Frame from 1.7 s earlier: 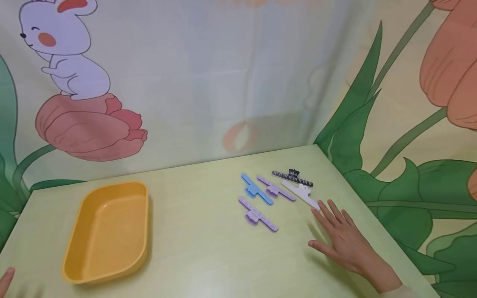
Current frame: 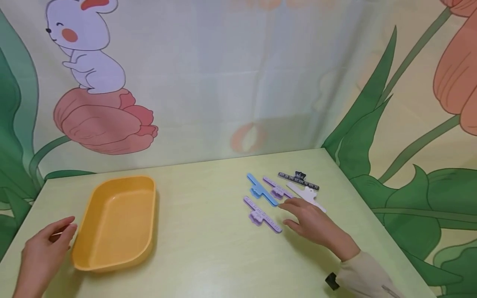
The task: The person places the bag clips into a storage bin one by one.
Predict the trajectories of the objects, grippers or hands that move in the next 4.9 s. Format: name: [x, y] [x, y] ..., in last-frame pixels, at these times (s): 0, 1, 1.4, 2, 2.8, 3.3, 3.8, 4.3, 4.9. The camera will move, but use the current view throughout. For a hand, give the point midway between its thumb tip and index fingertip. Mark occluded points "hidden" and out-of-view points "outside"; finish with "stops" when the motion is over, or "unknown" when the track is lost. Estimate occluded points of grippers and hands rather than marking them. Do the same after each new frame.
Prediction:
light purple bag clip: [262, 214] [262, 214] [256, 212] [257, 213] [252, 213] [242, 202] [223, 190] [204, 183] [183, 181]
right hand: [271, 207] [249, 209] [248, 209] [247, 209] [240, 200] [233, 188] [217, 176] [201, 169] [182, 167]

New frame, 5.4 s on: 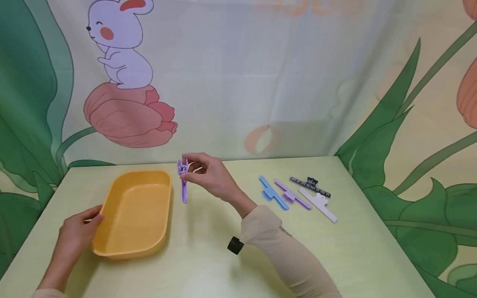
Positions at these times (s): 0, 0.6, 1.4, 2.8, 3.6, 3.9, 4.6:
light purple bag clip: [184, 178] [161, 181] [134, 192] [130, 222] stops
right hand: [183, 165] [163, 167] [138, 178] [133, 192] [142, 182] [150, 181] [200, 176]

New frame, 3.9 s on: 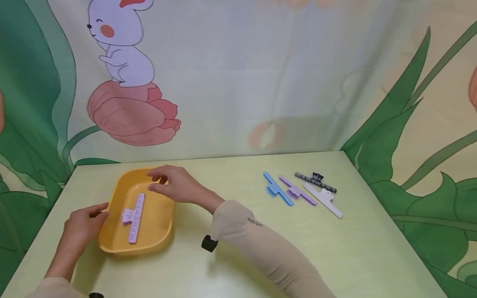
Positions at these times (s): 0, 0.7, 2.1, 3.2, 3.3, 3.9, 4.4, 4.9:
right hand: [154, 178] [204, 173] [283, 169] [298, 175] [297, 175] [289, 182] [285, 187] [282, 189]

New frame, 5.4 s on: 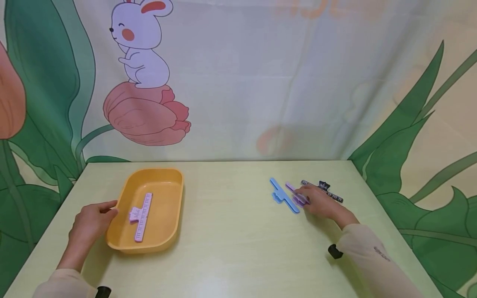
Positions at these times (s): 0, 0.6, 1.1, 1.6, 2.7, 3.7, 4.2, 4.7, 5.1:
light purple bag clip: [300, 196] [301, 196] [303, 198] [306, 200] [312, 188] [316, 179] [315, 171] [311, 169] [301, 168]
right hand: [286, 193] [286, 193] [288, 194] [291, 191] [297, 180] [301, 171] [302, 163] [298, 162] [288, 161]

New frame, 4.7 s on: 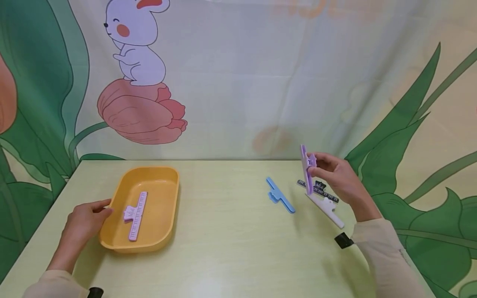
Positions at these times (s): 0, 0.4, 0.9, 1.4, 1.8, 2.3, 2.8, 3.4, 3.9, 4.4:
light purple bag clip: [307, 169] [297, 168] [279, 167] [260, 168] [241, 169] [218, 174] [196, 175] [171, 182] [156, 186] [147, 193]
right hand: [294, 162] [285, 161] [268, 162] [251, 161] [234, 163] [213, 166] [194, 168] [171, 173] [159, 177] [149, 184]

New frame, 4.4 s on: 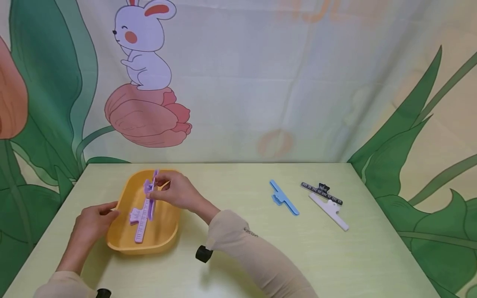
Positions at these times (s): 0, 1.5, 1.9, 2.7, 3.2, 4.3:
light purple bag clip: [152, 195] [157, 213] stops
right hand: [155, 186] [154, 189] [151, 177] [148, 155] [167, 151] [214, 144]

